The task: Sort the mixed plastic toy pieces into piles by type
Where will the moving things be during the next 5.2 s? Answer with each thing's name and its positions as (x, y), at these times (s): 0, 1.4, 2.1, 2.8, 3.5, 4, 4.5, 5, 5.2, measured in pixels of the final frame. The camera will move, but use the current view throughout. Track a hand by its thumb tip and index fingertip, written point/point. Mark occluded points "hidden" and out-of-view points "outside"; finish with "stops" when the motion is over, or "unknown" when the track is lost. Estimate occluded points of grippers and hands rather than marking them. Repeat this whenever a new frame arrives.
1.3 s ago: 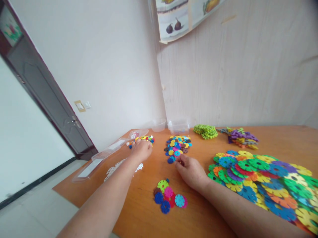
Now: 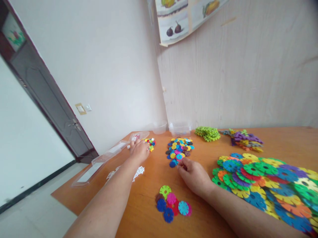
lime green snowflake disc: (165, 191) (165, 191) (165, 191) (169, 184) (170, 180) (201, 153) (283, 160) hidden hidden
left hand: (148, 149)/(149, 151) (158, 175)/(159, 175) (157, 176)/(161, 174) (163, 186)/(165, 183) (165, 186)/(165, 180) (162, 180)/(163, 179) stops
right hand: (180, 167)/(181, 171) (179, 171)/(179, 173) (170, 182)/(174, 180) (172, 185)/(176, 181) (173, 176)/(170, 173) (203, 148)/(202, 148) (283, 153)/(281, 153) (281, 153)/(278, 154) (241, 163)/(238, 164)

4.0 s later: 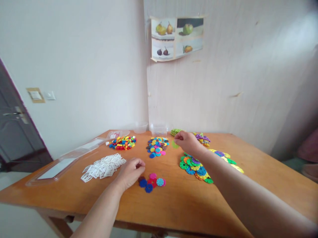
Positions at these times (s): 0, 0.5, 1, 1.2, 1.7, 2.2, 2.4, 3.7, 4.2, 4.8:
lime green snowflake disc: (175, 143) (216, 148) hidden hidden hidden hidden hidden hidden hidden hidden
light blue snowflake disc: (160, 182) (160, 182) (160, 182) (160, 182) (160, 182) (158, 151) (157, 151) hidden hidden hidden
pink snowflake disc: (153, 177) (153, 177) (153, 177) (153, 177) (153, 177) (153, 177) (153, 177) (152, 177) (155, 151) (154, 150)
right hand: (176, 141)/(175, 141) (217, 145)/(217, 146) (216, 144)/(215, 146) (197, 149)/(196, 151) (163, 184)/(163, 181) (160, 153)/(161, 152) (160, 157)/(161, 155) (156, 178)/(152, 175) (157, 155)/(159, 154) (144, 189)/(149, 181)

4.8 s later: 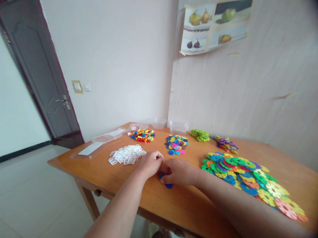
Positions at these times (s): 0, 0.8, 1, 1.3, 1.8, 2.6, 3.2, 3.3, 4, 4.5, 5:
dark blue snowflake disc: (169, 186) (169, 186) (169, 186) (169, 186) (169, 186) (175, 146) hidden hidden hidden hidden hidden
large red snowflake disc: (173, 179) (173, 179) (173, 179) (173, 179) (173, 179) (173, 179) (172, 178) (172, 177) (212, 156) (245, 167) (244, 172)
right hand: (164, 182)/(168, 175) (167, 167)/(168, 165) (162, 177)/(163, 173) (166, 172)/(165, 168) (177, 156)/(177, 154) (177, 150)/(179, 148) (174, 185)/(173, 175) (174, 185)/(173, 175) (211, 158)/(212, 160) (250, 166)/(251, 166) (252, 169)/(249, 166)

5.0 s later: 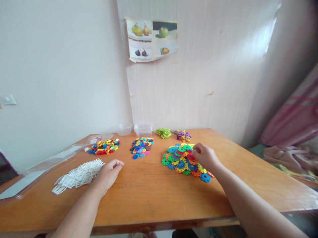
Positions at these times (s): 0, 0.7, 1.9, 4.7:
left hand: (121, 166)/(123, 166) (121, 167)/(122, 168) (124, 199)/(127, 191) outside
right hand: (195, 152)/(193, 151) (180, 184)/(180, 184) (179, 187)/(184, 192) unknown

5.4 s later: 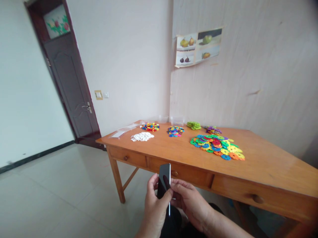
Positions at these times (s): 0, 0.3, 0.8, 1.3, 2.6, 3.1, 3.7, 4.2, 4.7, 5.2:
smartphone: (164, 187) (166, 188) (167, 189) (169, 191) (171, 186) (173, 181) (174, 178) (172, 176) (169, 171) (167, 178)
left hand: (170, 188)/(158, 175) (173, 191)/(159, 176) (173, 193)/(160, 176) (161, 181)/(164, 179) (164, 176)/(164, 173) (167, 171)/(166, 168) (168, 169)/(168, 166) (167, 167)/(167, 164) (164, 162)/(165, 160) (165, 174)/(165, 169)
right hand: (172, 184)/(168, 184) (174, 185)/(171, 186) (175, 186)/(171, 186) (176, 183)/(172, 186) (177, 182)/(175, 185) (177, 177)/(177, 182) (183, 172)/(178, 182) (182, 175)/(175, 180) (179, 183)/(173, 186) (176, 192)/(170, 192)

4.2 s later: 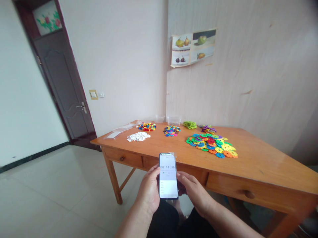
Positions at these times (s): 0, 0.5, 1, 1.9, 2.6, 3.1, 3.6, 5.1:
smartphone: (168, 176) (165, 171) (163, 178) (154, 191) (151, 191) (135, 196) hidden outside
left hand: (162, 167)/(163, 163) (159, 162)/(161, 160) (161, 174)/(161, 169) (162, 195)/(149, 185) (162, 198)/(148, 186) (143, 206)/(128, 195) unknown
right hand: (177, 174)/(171, 179) (174, 182)/(168, 185) (172, 191)/(166, 192) (162, 209)/(157, 206) (169, 219)/(157, 210) (170, 208)/(165, 197) (172, 207)/(169, 202) (171, 212)/(169, 211)

